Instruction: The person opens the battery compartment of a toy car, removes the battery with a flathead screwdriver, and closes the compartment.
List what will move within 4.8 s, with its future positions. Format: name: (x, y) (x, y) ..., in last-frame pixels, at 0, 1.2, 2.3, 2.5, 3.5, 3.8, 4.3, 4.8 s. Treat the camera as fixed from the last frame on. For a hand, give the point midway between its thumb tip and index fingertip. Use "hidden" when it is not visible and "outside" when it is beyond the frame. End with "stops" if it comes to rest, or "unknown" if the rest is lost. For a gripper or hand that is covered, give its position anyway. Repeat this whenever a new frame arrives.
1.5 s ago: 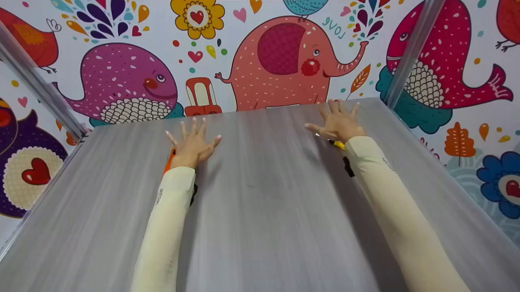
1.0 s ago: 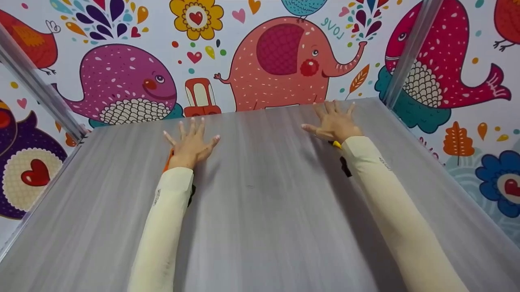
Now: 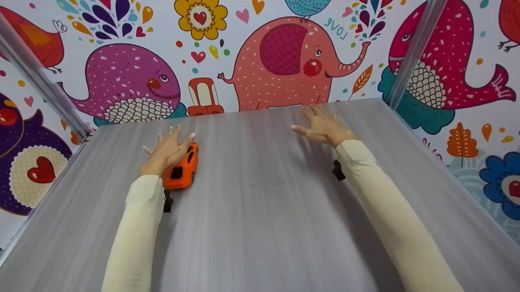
orange toy car: (184, 166) (184, 166) (184, 166) (180, 165) (187, 166) (193, 164) (199, 168) (198, 166)
left hand: (188, 135) (170, 137) (173, 149) (175, 152) (178, 154) (178, 152) (178, 155) (176, 158)
right hand: (296, 121) (230, 157) (195, 172) (194, 173) (196, 171) (202, 170) (210, 171) (222, 169)

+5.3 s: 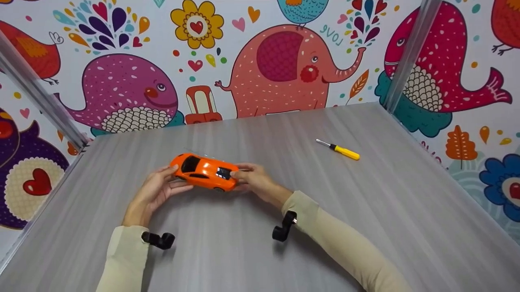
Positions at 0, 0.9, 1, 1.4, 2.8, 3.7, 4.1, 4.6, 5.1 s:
orange toy car: (206, 172) (231, 173) (234, 174) (245, 175) (254, 172) (256, 165) (253, 169) stops
left hand: (180, 169) (203, 175) (206, 176) (217, 176) (229, 182) stops
right hand: (231, 175) (258, 165) (262, 165) (273, 165) (283, 160) stops

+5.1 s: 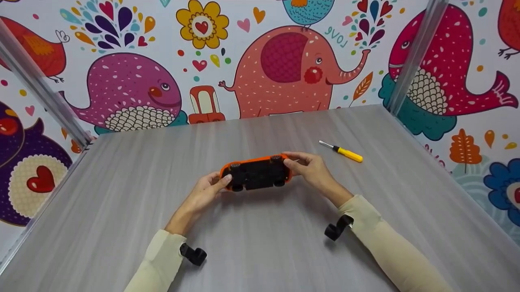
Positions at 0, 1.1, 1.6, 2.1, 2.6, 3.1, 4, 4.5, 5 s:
orange toy car: (256, 174) (253, 170) (253, 167) (259, 177) (259, 184) (262, 182) (263, 170) (261, 172) (261, 175)
left hand: (232, 180) (230, 168) (230, 160) (239, 166) (239, 169) (235, 164) (249, 174) (249, 177) (249, 179)
right hand: (283, 161) (281, 166) (280, 168) (276, 180) (271, 187) (272, 186) (272, 178) (271, 181) (272, 177)

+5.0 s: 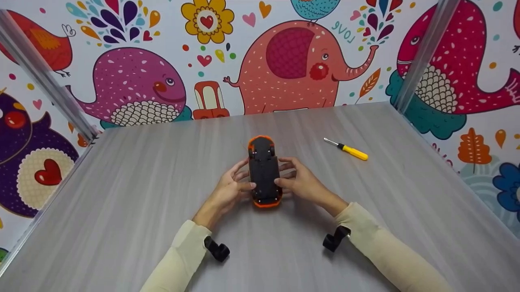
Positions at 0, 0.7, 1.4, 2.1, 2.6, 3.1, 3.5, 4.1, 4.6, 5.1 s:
black plastic battery cover: (264, 171) (265, 174) (265, 174) (266, 174) (265, 174) (266, 174) (267, 174) (266, 173) (266, 172) (275, 160)
right hand: (276, 174) (275, 173) (269, 173) (271, 174) (271, 176) (271, 175) (272, 174) (273, 172) (275, 169) (284, 156)

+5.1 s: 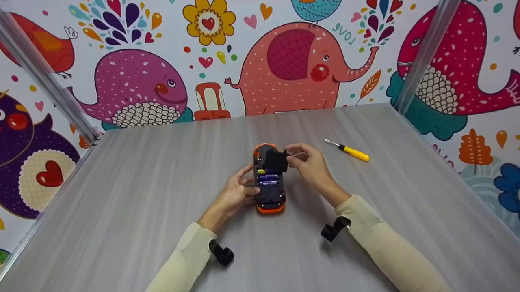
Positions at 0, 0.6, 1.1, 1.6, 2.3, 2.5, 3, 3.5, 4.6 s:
black plastic battery cover: (276, 161) (292, 148) (306, 146) (314, 150) (315, 158) stops
right hand: (286, 157) (303, 146) (318, 145) (325, 151) (325, 157) (325, 157) (328, 152) (347, 144) (358, 157)

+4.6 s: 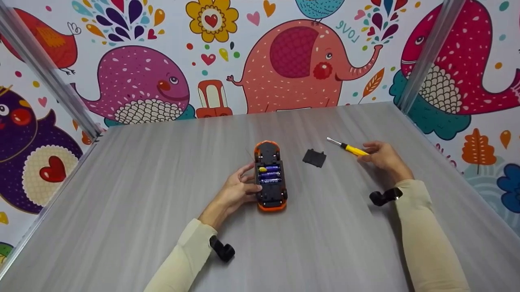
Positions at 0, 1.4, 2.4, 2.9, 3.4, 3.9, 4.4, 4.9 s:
yellow-handled screwdriver: (350, 148) (354, 137) (339, 128) (328, 129) (309, 138) (303, 138) (300, 141) (296, 143)
right hand: (360, 155) (363, 138) (353, 118) (346, 117) (329, 122) (319, 130) (313, 137) (308, 140)

